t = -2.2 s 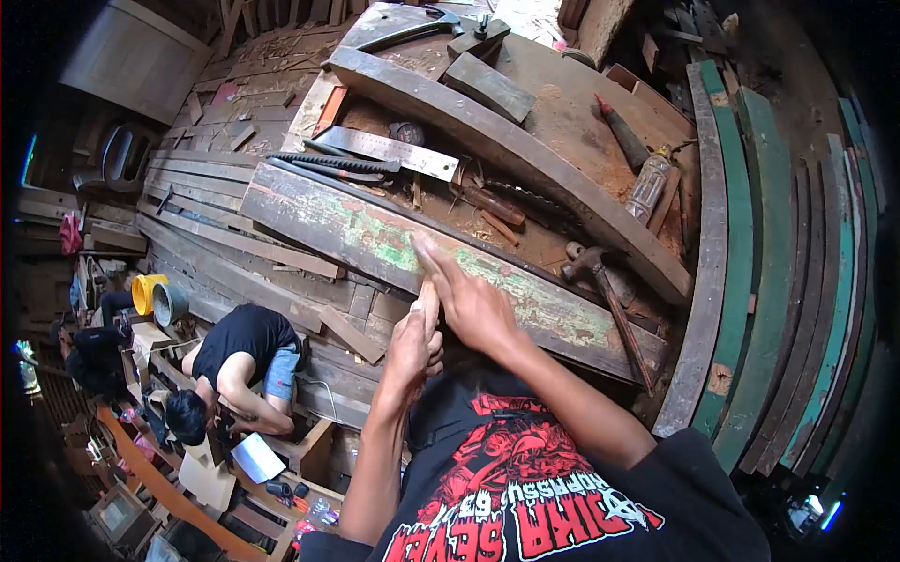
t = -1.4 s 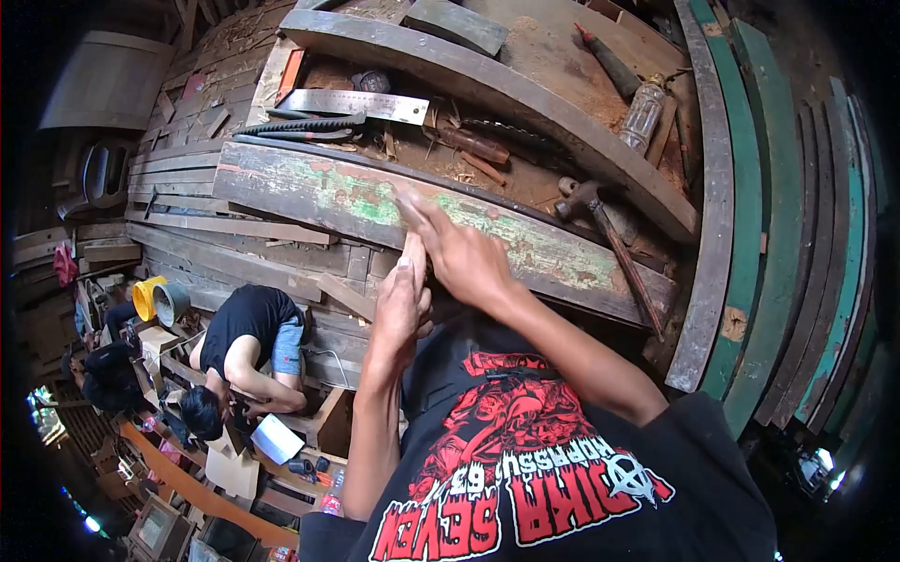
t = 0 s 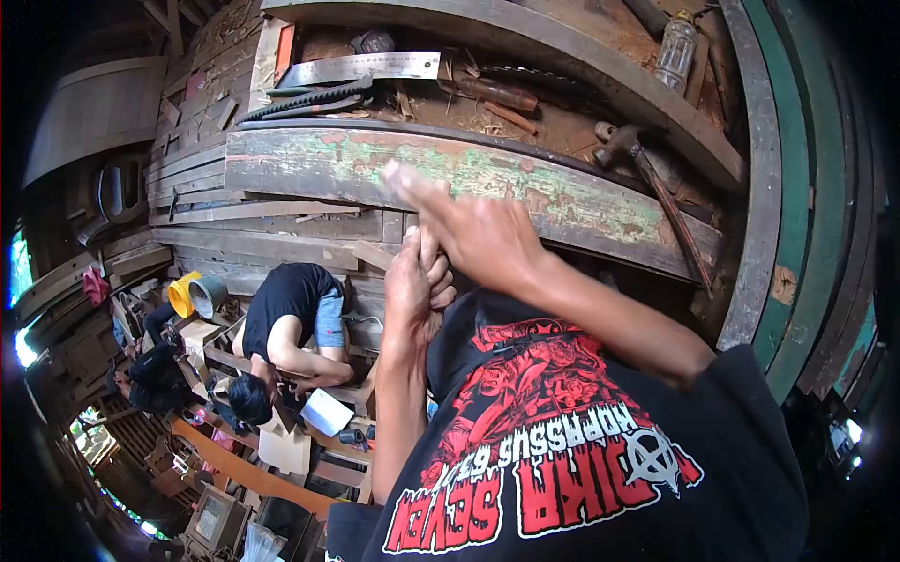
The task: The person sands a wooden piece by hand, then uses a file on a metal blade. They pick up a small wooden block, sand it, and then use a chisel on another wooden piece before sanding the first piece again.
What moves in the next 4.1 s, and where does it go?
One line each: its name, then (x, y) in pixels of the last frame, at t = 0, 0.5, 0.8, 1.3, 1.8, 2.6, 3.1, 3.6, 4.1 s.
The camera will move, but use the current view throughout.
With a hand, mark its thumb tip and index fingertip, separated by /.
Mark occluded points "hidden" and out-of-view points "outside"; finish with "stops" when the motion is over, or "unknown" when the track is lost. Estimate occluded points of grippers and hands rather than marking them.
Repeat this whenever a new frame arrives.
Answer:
tapered wooden handle piece: (427, 242) (424, 240) (432, 214) (427, 215) (417, 239) (439, 216) (432, 232) (538, 191) (505, 186)
sandpaper-wrapped wooden sanding block: (409, 190) (408, 192) (407, 216) (395, 225) (408, 185) (653, 215) (637, 236) (670, 259) (679, 210)
left hand: (412, 225)/(431, 245) (408, 224)/(430, 244) (405, 227)/(422, 245) (405, 231)/(414, 255) (404, 226)/(420, 245) (424, 237)/(445, 240) (451, 237)/(443, 248) (560, 202)/(556, 183) (504, 144)/(510, 157)
right hand: (426, 219)/(411, 180) (430, 219)/(411, 179) (426, 251)/(408, 206) (419, 253)/(401, 212) (421, 212)/(404, 170) (642, 231)/(668, 213) (621, 252)/(658, 232) (655, 272)/(683, 260) (669, 226)/(696, 205)

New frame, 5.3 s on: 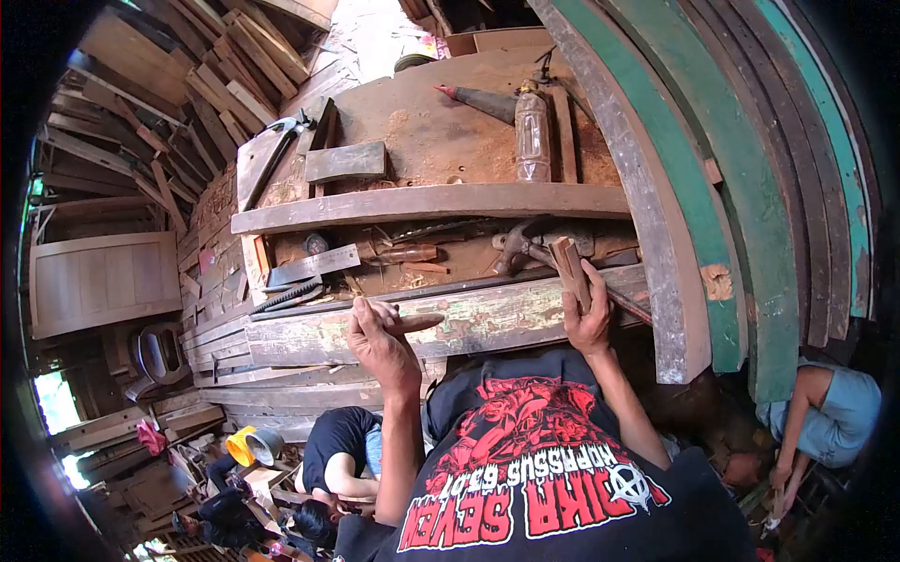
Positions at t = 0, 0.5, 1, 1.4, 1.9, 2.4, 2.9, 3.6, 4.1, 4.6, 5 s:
tapered wooden handle piece: (405, 323) (333, 359) (335, 348) (359, 340) (346, 328) (346, 348) (366, 355) (359, 308) (358, 307) (379, 411) (381, 418)
left hand: (355, 303)/(378, 322) (251, 364)/(290, 376) (264, 350)/(298, 361) (302, 330)/(325, 337) (306, 317)/(333, 325) (324, 337)/(337, 345) (374, 367)/(376, 371) (356, 321)/(357, 295) (359, 329)/(345, 289) (375, 389)/(340, 382) (399, 416)/(362, 406)

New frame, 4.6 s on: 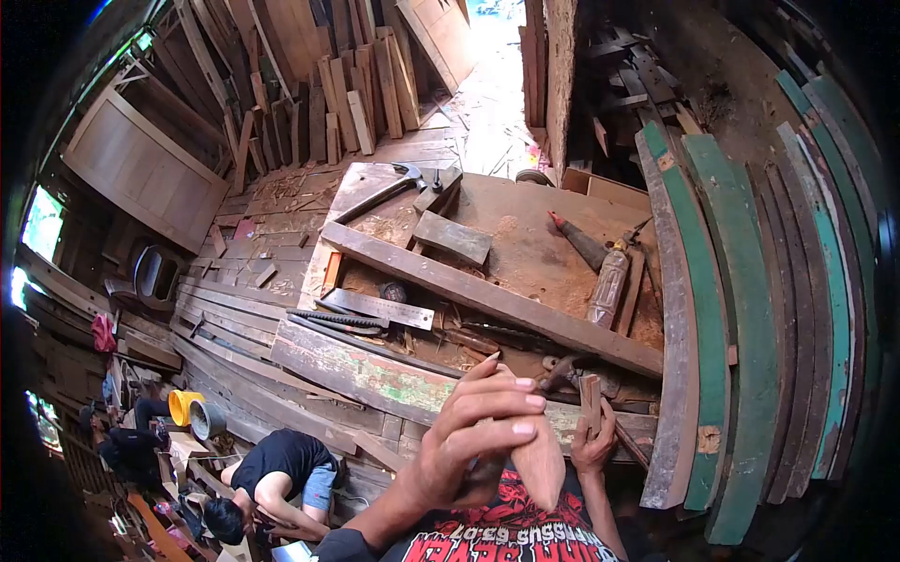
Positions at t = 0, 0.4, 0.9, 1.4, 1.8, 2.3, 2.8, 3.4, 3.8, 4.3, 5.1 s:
tapered wooden handle piece: (533, 450) (541, 453) (517, 371) (480, 405) (468, 413) (459, 414) (469, 401) (458, 400) (463, 410) (464, 415) (463, 420)
sandpaper-wrapped wooden sanding block: (591, 405) (593, 404) (592, 403) (590, 403) (589, 405) (590, 404) (591, 403) (591, 403) (543, 388) (480, 396) (474, 391)
left hand: (516, 437)/(532, 422) (536, 458)/(554, 439) (495, 378)/(501, 329) (471, 359)/(495, 368) (444, 353)/(464, 376) (429, 351)/(437, 364) (421, 354)/(427, 367) (450, 375)/(449, 379) (466, 414)/(456, 404) (475, 418)/(468, 415) (469, 420)/(467, 410)
right hand: (582, 417)/(602, 400) (583, 418)/(604, 400) (583, 417)/(604, 400) (581, 416)/(605, 399) (580, 416)/(602, 400) (580, 415)/(604, 399) (582, 416)/(604, 399) (583, 415)/(604, 399) (550, 401)/(559, 376) (487, 418)/(485, 381) (482, 411)/(483, 377)

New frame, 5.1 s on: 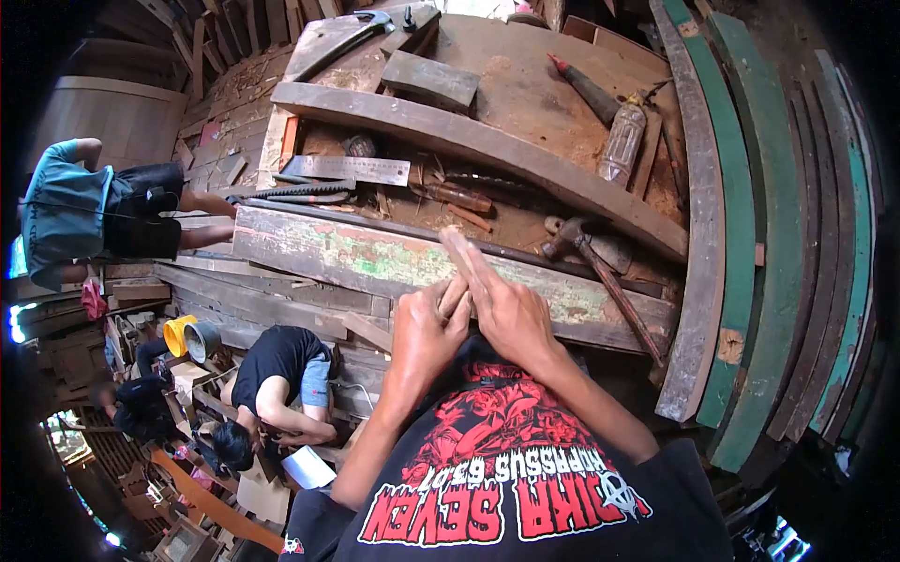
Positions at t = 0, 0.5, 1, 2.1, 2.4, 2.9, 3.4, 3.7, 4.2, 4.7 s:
left hand: (460, 297)/(456, 285) (459, 294)/(454, 288) (458, 293)/(454, 281) (453, 292)/(453, 278) (451, 297)/(451, 276) (450, 298)/(450, 282) (447, 282)/(451, 278) stops
right hand: (475, 285)/(474, 241) (473, 285)/(468, 241) (477, 283)/(470, 239) (482, 274)/(474, 240) (474, 272)/(469, 240) (472, 279)/(465, 249) stops

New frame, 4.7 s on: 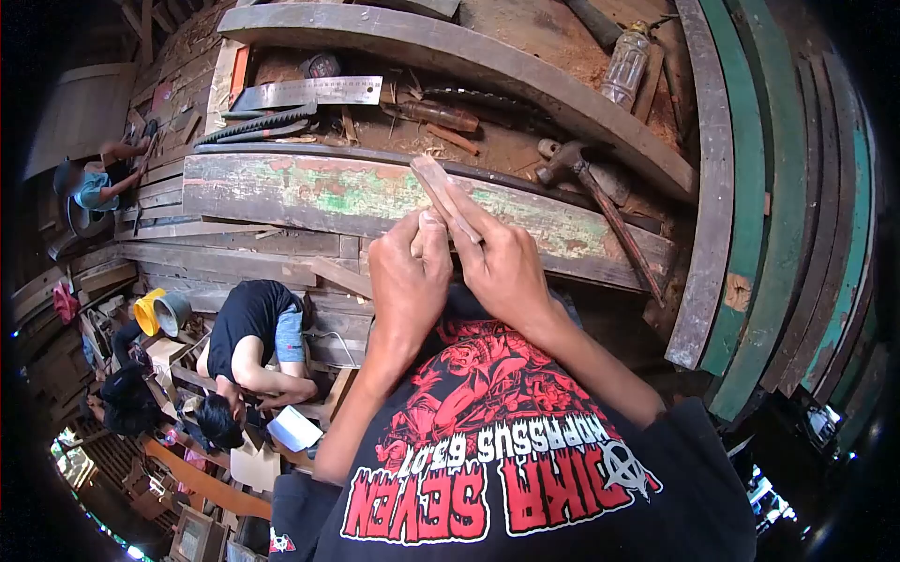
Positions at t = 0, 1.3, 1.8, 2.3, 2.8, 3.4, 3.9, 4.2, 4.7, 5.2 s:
tapered wooden handle piece: (422, 236) (413, 237) (417, 222) (452, 228) (347, 197) (280, 238) (279, 245) (266, 297) (286, 301) (311, 289)
sandpaper-wrapped wooden sanding block: (443, 195) (446, 188) (455, 164) (475, 183) (494, 153) (512, 167) (494, 197) (427, 154) (424, 147) (424, 147)
left hand: (431, 213)/(438, 224) (422, 211)/(428, 219) (426, 203)/(424, 223) (455, 221)/(447, 202) (337, 220)/(357, 204) (258, 233)/(307, 255) (288, 259)/(291, 220) (272, 300)/(269, 286) (283, 291)/(279, 276) (283, 266)/(282, 266)
right hand: (455, 223)/(452, 177) (441, 214)/(448, 167) (452, 186)/(461, 148) (478, 210)/(481, 176) (489, 168)/(490, 152) (520, 194)/(533, 170) (481, 220)/(499, 194) (429, 212)/(485, 159) (387, 240)/(412, 196) (338, 301)/(346, 293)

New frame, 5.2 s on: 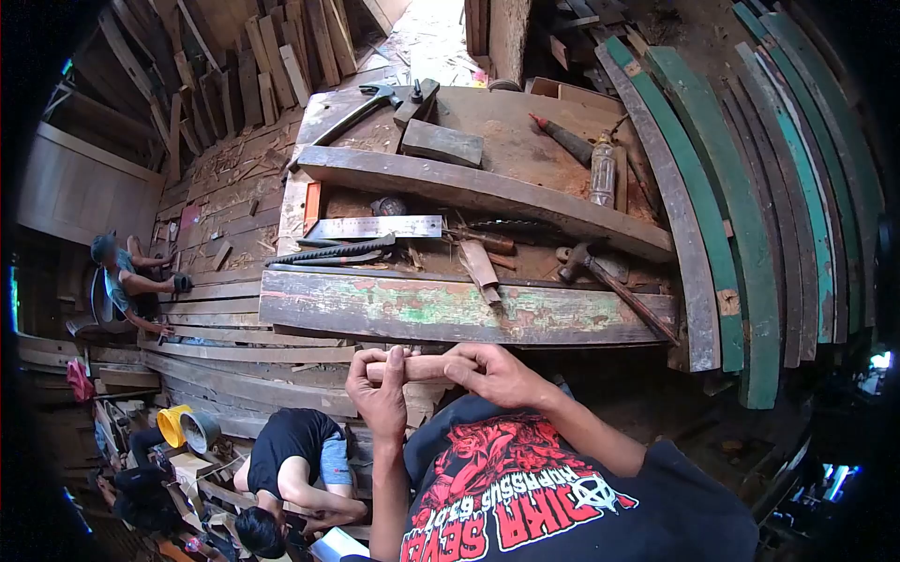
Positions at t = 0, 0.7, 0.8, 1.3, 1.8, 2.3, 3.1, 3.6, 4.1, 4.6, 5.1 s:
tapered wooden handle piece: (419, 368) (508, 320) (526, 323) (569, 305) (541, 264) (518, 254) (565, 255) (572, 258) (528, 302) (502, 309) (387, 295)
left hand: (396, 351)/(392, 353) (515, 339)/(508, 350) (537, 347)/(526, 352) (531, 287)/(531, 279) (498, 226)/(520, 222) (470, 225)/(480, 207) (538, 276)/(534, 266) (495, 273)/(504, 274) (522, 279)/(537, 282) (479, 270)/(476, 269) (367, 281)/(354, 286)
right hand: (446, 371)/(445, 372) (510, 273)/(493, 297) (528, 259)/(511, 286) (566, 226)/(551, 252) (554, 313)/(551, 245) (558, 297)/(549, 273) (576, 259)/(570, 234) (582, 248)/(559, 254) (537, 295)/(519, 310) (535, 302)/(537, 298) (501, 255)/(499, 234)

